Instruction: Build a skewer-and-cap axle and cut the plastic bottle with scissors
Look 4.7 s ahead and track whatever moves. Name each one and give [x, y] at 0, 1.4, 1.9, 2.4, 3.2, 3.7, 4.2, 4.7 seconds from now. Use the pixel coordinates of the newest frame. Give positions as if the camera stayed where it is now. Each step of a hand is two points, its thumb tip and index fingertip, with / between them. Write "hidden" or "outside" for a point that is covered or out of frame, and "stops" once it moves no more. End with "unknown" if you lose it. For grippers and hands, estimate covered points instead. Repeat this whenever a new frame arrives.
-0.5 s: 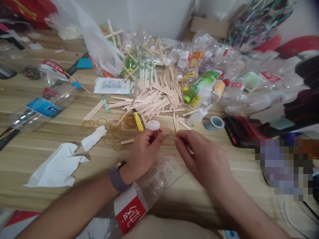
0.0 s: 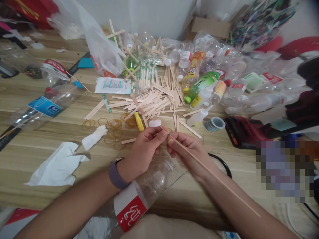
wooden skewer with white cap and stick blade: [178, 143] [164, 131] [168, 135] [174, 143] [173, 143] [176, 147] [178, 149] [179, 151]
left hand: [173, 130]/[167, 138] [160, 128]/[161, 130] [165, 133]/[167, 137] [171, 136]/[171, 144] [172, 135]/[166, 146] [174, 136]/[170, 147] [177, 139]/[172, 151] [179, 143]/[176, 152]
right hand: [167, 139]/[169, 147] [167, 137]/[166, 142] [175, 138]/[174, 142] [170, 139]/[174, 146] [173, 139]/[177, 146] [172, 142]/[176, 148] [174, 146]/[178, 153] [176, 149]/[179, 156]

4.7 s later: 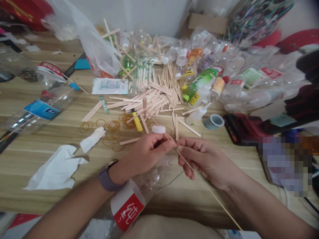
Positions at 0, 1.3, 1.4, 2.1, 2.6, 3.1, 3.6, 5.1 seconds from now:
wooden skewer with white cap and stick blade: [177, 151] [177, 152] [177, 153] [178, 155] [182, 151] [196, 146] [212, 169] [205, 135]
thin green string: [174, 179] [174, 179] [174, 179] [174, 179] [174, 178] [181, 175] hidden hidden
left hand: [176, 142]/[174, 152] [174, 143]/[179, 141] [173, 144]/[179, 140] [173, 144]/[184, 138] [175, 146]/[181, 137] [175, 147]/[177, 139] [170, 138]/[168, 136] [167, 132]/[167, 136]
right hand: [174, 149]/[178, 156] [172, 149]/[176, 153] [172, 149]/[176, 154] [177, 151]/[176, 158] [180, 148]/[181, 157] [192, 142]/[193, 153] [217, 172]/[210, 179] [205, 139]/[206, 149]

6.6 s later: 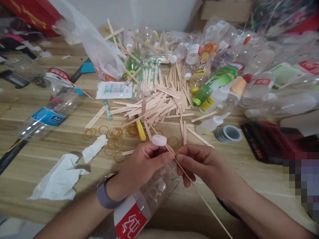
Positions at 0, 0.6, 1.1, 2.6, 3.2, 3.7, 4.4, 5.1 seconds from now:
wooden skewer with white cap and stick blade: [177, 162] [178, 163] [175, 160] [173, 156] [177, 164] [179, 166] [179, 164] [178, 163]
thin green string: [177, 184] [178, 184] [175, 187] [177, 190] [178, 191] [179, 190] stops
left hand: [176, 154]/[173, 163] [177, 156]/[175, 165] [175, 154]/[169, 163] [175, 156]/[169, 163] [175, 155]/[170, 164] [177, 157]/[176, 163] [178, 157]/[176, 154] [173, 148]/[172, 159]
right hand: [173, 158]/[178, 168] [175, 160]/[178, 172] [171, 170]/[173, 169] [179, 162]/[175, 171] [173, 162]/[179, 172] [178, 164]/[178, 169] [178, 165]/[180, 166] [175, 165]/[179, 166]

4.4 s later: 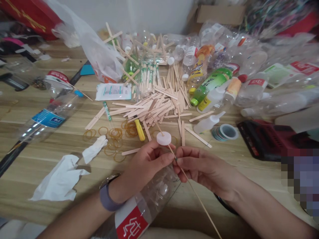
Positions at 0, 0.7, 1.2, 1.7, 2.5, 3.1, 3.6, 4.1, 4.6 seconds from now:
wooden skewer with white cap and stick blade: [177, 161] [176, 161] [177, 160] [177, 160] [173, 158] [182, 153] [175, 154] [176, 156] [176, 157]
thin green string: [178, 187] [179, 185] [180, 186] [180, 188] [180, 186] [185, 182] [184, 187] [185, 185] [185, 188]
left hand: [176, 155]/[175, 152] [171, 146]/[171, 157] [179, 154]/[176, 153] [179, 156]/[175, 153] [152, 130]/[159, 126] [172, 152]/[176, 158] [170, 150]/[161, 126] [171, 152]/[160, 125] [177, 160]/[162, 126]
right hand: [176, 162]/[178, 164] [173, 162]/[178, 163] [172, 161]/[177, 161] [172, 160]/[178, 160] [169, 163]/[177, 163] [175, 147]/[182, 150] [174, 160]/[180, 159] [176, 162]/[182, 162] [176, 163]/[184, 163]

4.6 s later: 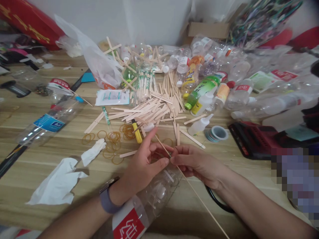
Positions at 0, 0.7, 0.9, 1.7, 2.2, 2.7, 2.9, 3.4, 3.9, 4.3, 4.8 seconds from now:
thin green string: [178, 185] [177, 185] [177, 184] [175, 183] [175, 181] [176, 180] [176, 180] [176, 180] [177, 179] [178, 174] [175, 176]
left hand: [171, 159]/[158, 128] [171, 161]/[162, 130] [171, 162]/[163, 130] [166, 152]/[160, 138] [165, 152]/[161, 138] [165, 152]/[160, 139] [165, 152]/[160, 138] [165, 152]/[160, 138] [165, 150]/[159, 137] stops
right hand: [170, 162]/[177, 162] [172, 165]/[178, 168] [172, 166]/[177, 169] [169, 162]/[174, 166] [170, 160]/[174, 166] [172, 158]/[174, 165] [172, 157]/[173, 166] [172, 157]/[173, 165] [171, 156]/[170, 164] [173, 149]/[183, 156] [175, 160]/[171, 164]

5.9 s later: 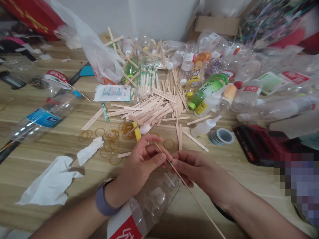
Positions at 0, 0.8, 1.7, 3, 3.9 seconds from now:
wooden skewer with white cap and stick blade: [170, 163] [171, 165] [169, 162] [174, 170] [173, 170]
left hand: [167, 154]/[161, 142] [168, 156]/[163, 145] [168, 155]/[162, 147] [170, 162]/[165, 152] [168, 161]/[165, 150]
right hand: [167, 159]/[171, 172] [167, 162]/[174, 174] [167, 164]/[170, 171] [173, 172]/[171, 175] [170, 171]/[172, 173]

